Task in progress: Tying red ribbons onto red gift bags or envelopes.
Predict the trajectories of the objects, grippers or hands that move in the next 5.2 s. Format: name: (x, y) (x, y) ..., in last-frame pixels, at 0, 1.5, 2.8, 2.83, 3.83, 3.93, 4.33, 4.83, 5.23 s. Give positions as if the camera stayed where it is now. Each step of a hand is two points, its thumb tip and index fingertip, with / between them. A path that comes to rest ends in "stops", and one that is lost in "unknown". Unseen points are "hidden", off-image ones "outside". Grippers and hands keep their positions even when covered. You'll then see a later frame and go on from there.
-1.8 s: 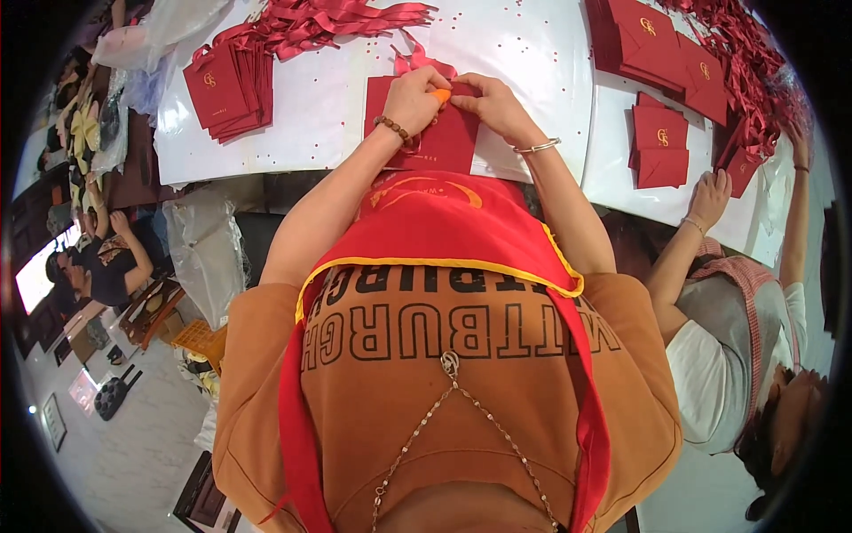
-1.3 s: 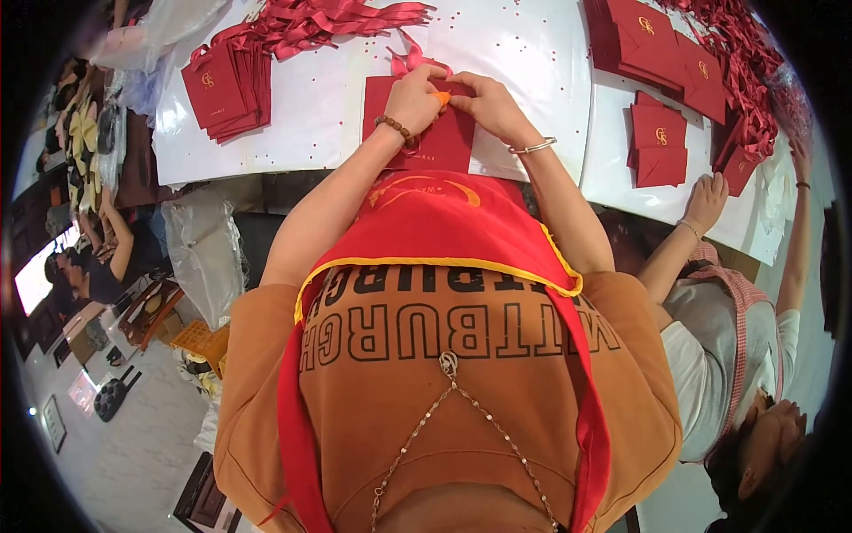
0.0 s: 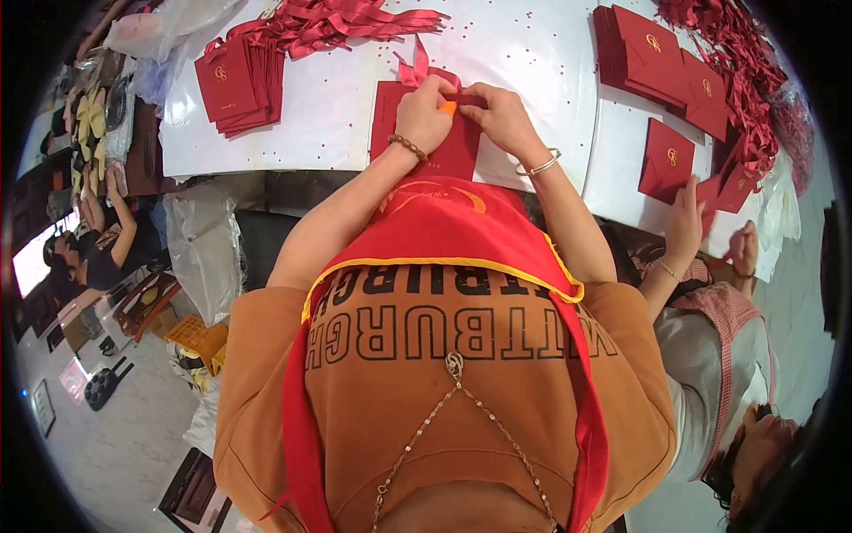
red gift bag with gold logo: (441, 137) (424, 140) (413, 135) (412, 135) (328, 106) (262, 81) (247, 64) (220, 71) (220, 71)
red satin ribbon: hidden (413, 132) (422, 132) (421, 132) (336, 63) (253, 45) (234, 37) (212, 35) (212, 35)
left hand: (449, 106)/(448, 91) (445, 90)/(443, 94) (448, 62)/(435, 65) (441, 50)/(429, 55) (305, 82)/(286, 63) (249, 74)/(228, 62) (227, 58)/(218, 53) (358, 2)/outside (427, 10)/(430, 7)
right hand: (466, 109)/(464, 97) (455, 114)/(452, 101) (445, 119)/(448, 96) (445, 120)/(448, 97) (372, 67)/(384, 51) (359, 67)/(373, 50) (401, 72)/(406, 66) (442, 75)/(445, 70) (455, 77)/(457, 68)

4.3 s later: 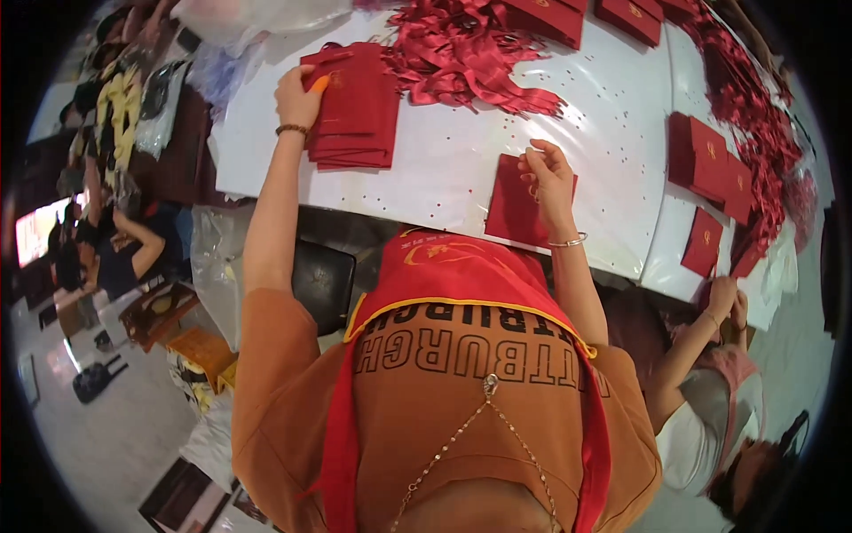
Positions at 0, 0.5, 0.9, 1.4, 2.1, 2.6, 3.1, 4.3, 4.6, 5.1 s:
red gift bag with gold logo: (528, 203) (528, 203) (528, 203) (546, 206) (540, 214) (544, 210) (548, 210) (551, 220) (557, 225) (553, 219)
red satin ribbon: hidden hidden hidden (467, 115) (460, 137) (460, 131) (476, 135) (479, 118) (478, 176) (484, 157)
left hand: (322, 78)/(309, 69) (498, 68)/(506, 58) (542, 87)/(542, 84) (477, 137)/(484, 133) (497, 182)/(489, 165) (495, 171)/(496, 169) (512, 175)/(514, 170) (513, 168)/(499, 162) (513, 176)/(503, 179) (490, 101)/(481, 99)
right hand: (529, 152)/(528, 144) (560, 162)/(559, 155) (567, 164)/(567, 155) (529, 182)/(533, 166) (524, 179)/(537, 167) (528, 182)/(532, 167) (526, 182)/(526, 167) (526, 188)/(530, 174) (523, 194)/(525, 183) (527, 184)/(530, 174)

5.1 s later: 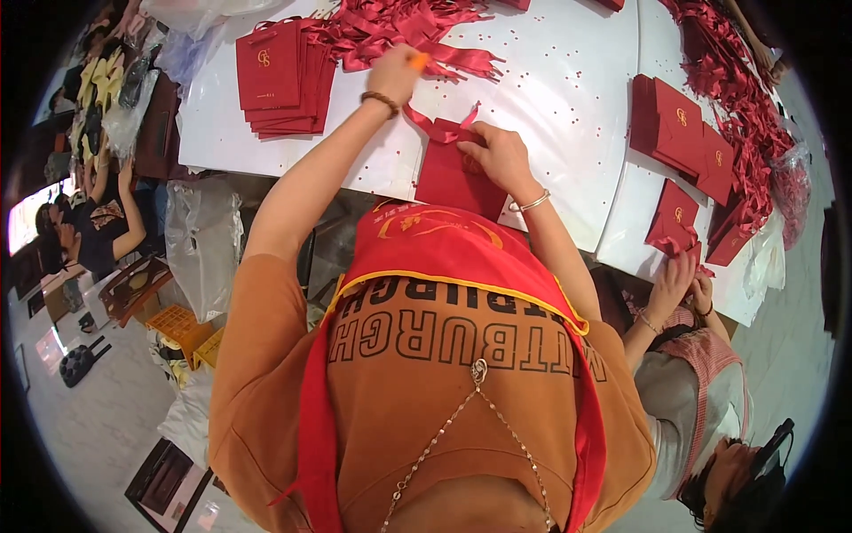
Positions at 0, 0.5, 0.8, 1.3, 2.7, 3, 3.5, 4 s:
red satin ribbon: (421, 121) (406, 113) (412, 132) (442, 133) (413, 147) (418, 147) (425, 150) (432, 151)
left hand: (426, 64)/(419, 63) (386, 66)/(377, 65) (430, 79)/(435, 70) (451, 102)/(459, 95) (475, 141)/(475, 139) (481, 146)/(484, 134) (482, 146)/(487, 132) (482, 153)/(486, 140)
right hand: (460, 146)/(466, 135) (463, 142)/(470, 130) (461, 143)/(467, 128) (497, 154)/(501, 141) (493, 152)/(489, 139) (496, 150)/(491, 138) (496, 152)/(495, 141) (500, 155)/(501, 144)

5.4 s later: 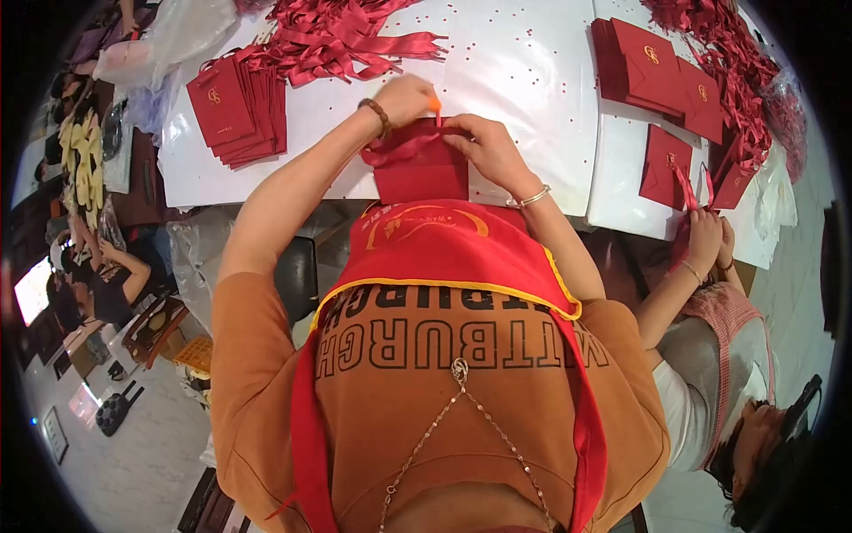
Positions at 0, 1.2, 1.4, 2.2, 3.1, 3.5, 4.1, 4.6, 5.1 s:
red gift bag with gold logo: (422, 161) (432, 160) (422, 150) (422, 138) (414, 152) (416, 149) (427, 154) stops
red satin ribbon: (397, 152) (407, 76) (413, 79) (386, 80) stops
red satin ribbon: hidden hidden hidden (277, 55) (372, 193) (370, 194) (347, 170) (345, 175) (371, 191)
left hand: (433, 100)/(428, 104) (408, 107)/(408, 98) (391, 102)/(392, 98) (255, 43)/(247, 28) (386, 117)/(381, 111) (387, 113)/(385, 110) (399, 127)/(400, 123) (404, 123)/(406, 119) (403, 125)/(395, 116)
right hand: (450, 141)/(443, 127) (495, 98)/(493, 89) (504, 97)/(503, 92) (427, 127)/(423, 100) (400, 115)/(404, 111) (402, 115)/(404, 111) (416, 131)/(409, 111) (416, 133)/(409, 116) (414, 136)/(416, 115)

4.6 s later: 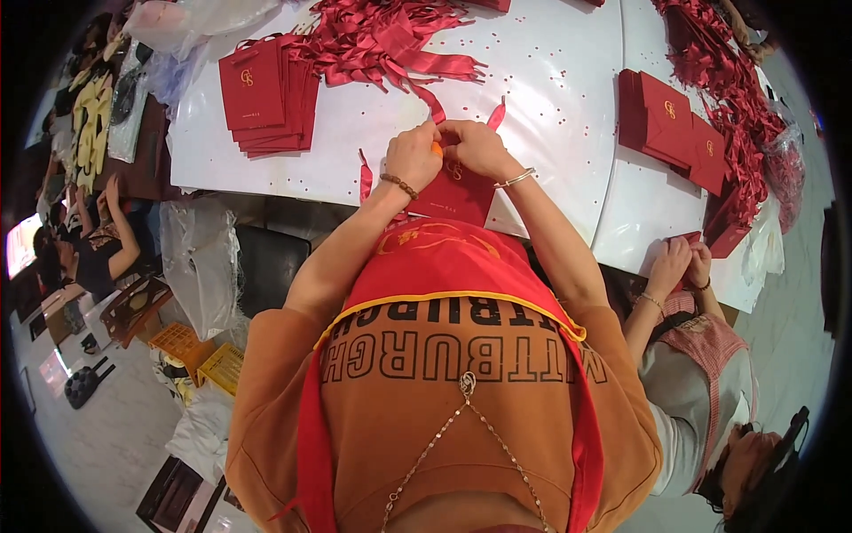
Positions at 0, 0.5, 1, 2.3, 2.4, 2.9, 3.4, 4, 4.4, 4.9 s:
red satin ribbon: (366, 183) (390, 203) (390, 210) (408, 180) (414, 176) (421, 160) (454, 160) (459, 164) (455, 167) (465, 149)
left hand: (433, 141)/(434, 138) (432, 143)/(425, 133) (428, 145)/(418, 146) (421, 125)/(421, 118) (427, 127)/(428, 120) (428, 120)/(429, 106) (466, 153)/(468, 148) (466, 153)/(471, 138) (469, 154)/(475, 145) (463, 155)/(467, 142)
right hand: (442, 152)/(436, 135) (441, 156)/(445, 135) (438, 162)/(444, 145) (434, 154)/(438, 137) (444, 154)/(448, 137) (477, 161)/(486, 148) (480, 160)/(486, 149) (478, 163)/(480, 148) stops

